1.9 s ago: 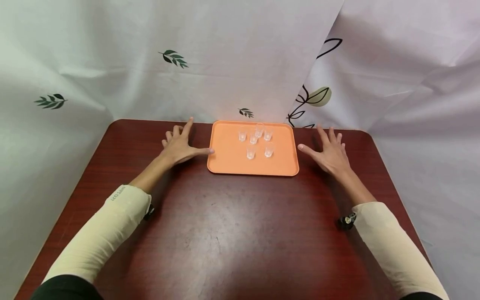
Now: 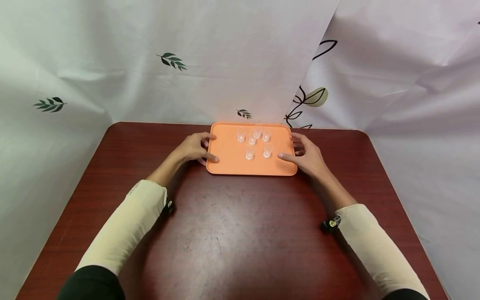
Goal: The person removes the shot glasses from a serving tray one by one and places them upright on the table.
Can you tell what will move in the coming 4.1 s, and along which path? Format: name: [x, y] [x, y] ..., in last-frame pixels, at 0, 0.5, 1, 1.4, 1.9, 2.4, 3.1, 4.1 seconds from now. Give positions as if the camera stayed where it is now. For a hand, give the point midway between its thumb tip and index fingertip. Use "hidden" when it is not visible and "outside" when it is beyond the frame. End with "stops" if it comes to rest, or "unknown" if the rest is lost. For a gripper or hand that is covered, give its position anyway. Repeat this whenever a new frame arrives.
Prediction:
clear shot glass: [268, 152] [268, 152] [268, 152] [268, 151] [271, 150] [280, 146] [295, 136] [300, 132]
right hand: [283, 143] [271, 149] [262, 149] [263, 150] [265, 148] [275, 143] [292, 131] [297, 126]

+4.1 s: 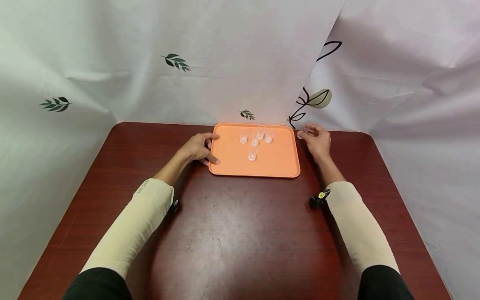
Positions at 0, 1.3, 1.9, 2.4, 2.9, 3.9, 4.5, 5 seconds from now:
clear shot glass: [252, 155] [252, 155] [252, 155] [252, 155] [252, 155] [253, 154] [254, 155] [263, 158]
right hand: [301, 128] [304, 136] [297, 142] [282, 148] [266, 152] [248, 150] [248, 153] [258, 155]

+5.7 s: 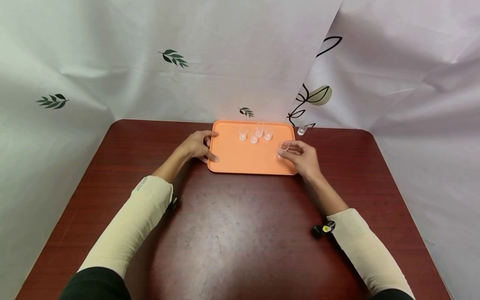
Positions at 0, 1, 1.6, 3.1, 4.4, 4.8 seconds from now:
clear shot glass: [282, 152] [306, 141] [313, 137] [314, 131] stops
right hand: [279, 147] [305, 136] [312, 132] [315, 131] [286, 135] [275, 134]

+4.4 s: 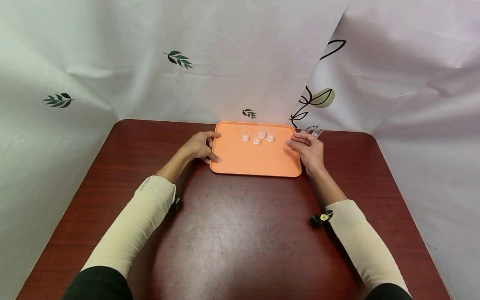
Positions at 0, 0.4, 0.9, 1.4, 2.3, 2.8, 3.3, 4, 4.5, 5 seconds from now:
clear shot glass: [271, 136] [271, 136] [271, 136] [270, 136] [273, 140] [280, 143] [290, 146] [306, 147] [321, 142] [327, 139]
right hand: [289, 137] [278, 136] [272, 133] [269, 131] [270, 134] [277, 137] [288, 140] [307, 140] [322, 138] [328, 134]

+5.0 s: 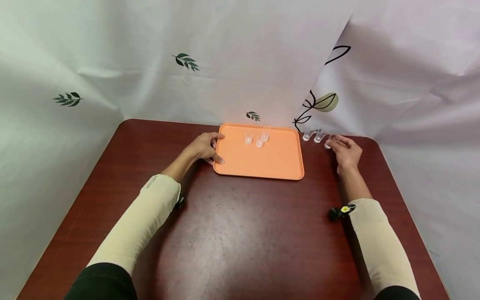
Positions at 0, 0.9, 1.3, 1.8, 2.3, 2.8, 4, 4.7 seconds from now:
right hand: [331, 138] [333, 137] [333, 144] [324, 147] [304, 142] [283, 143] [260, 139] [255, 140]

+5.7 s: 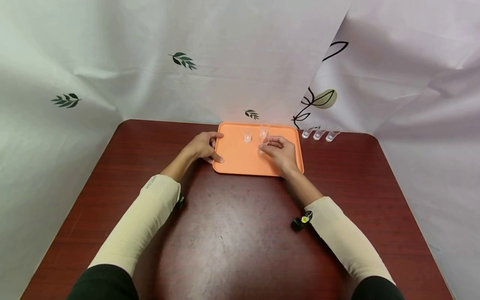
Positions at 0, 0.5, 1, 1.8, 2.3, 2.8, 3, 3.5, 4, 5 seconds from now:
clear shot glass: [263, 147] [268, 152] [278, 153] [304, 145] [309, 144] stops
right hand: [260, 142] [264, 146] [276, 148] [303, 140] [308, 139] [307, 138] [307, 138] [311, 144] [306, 149] [272, 144]

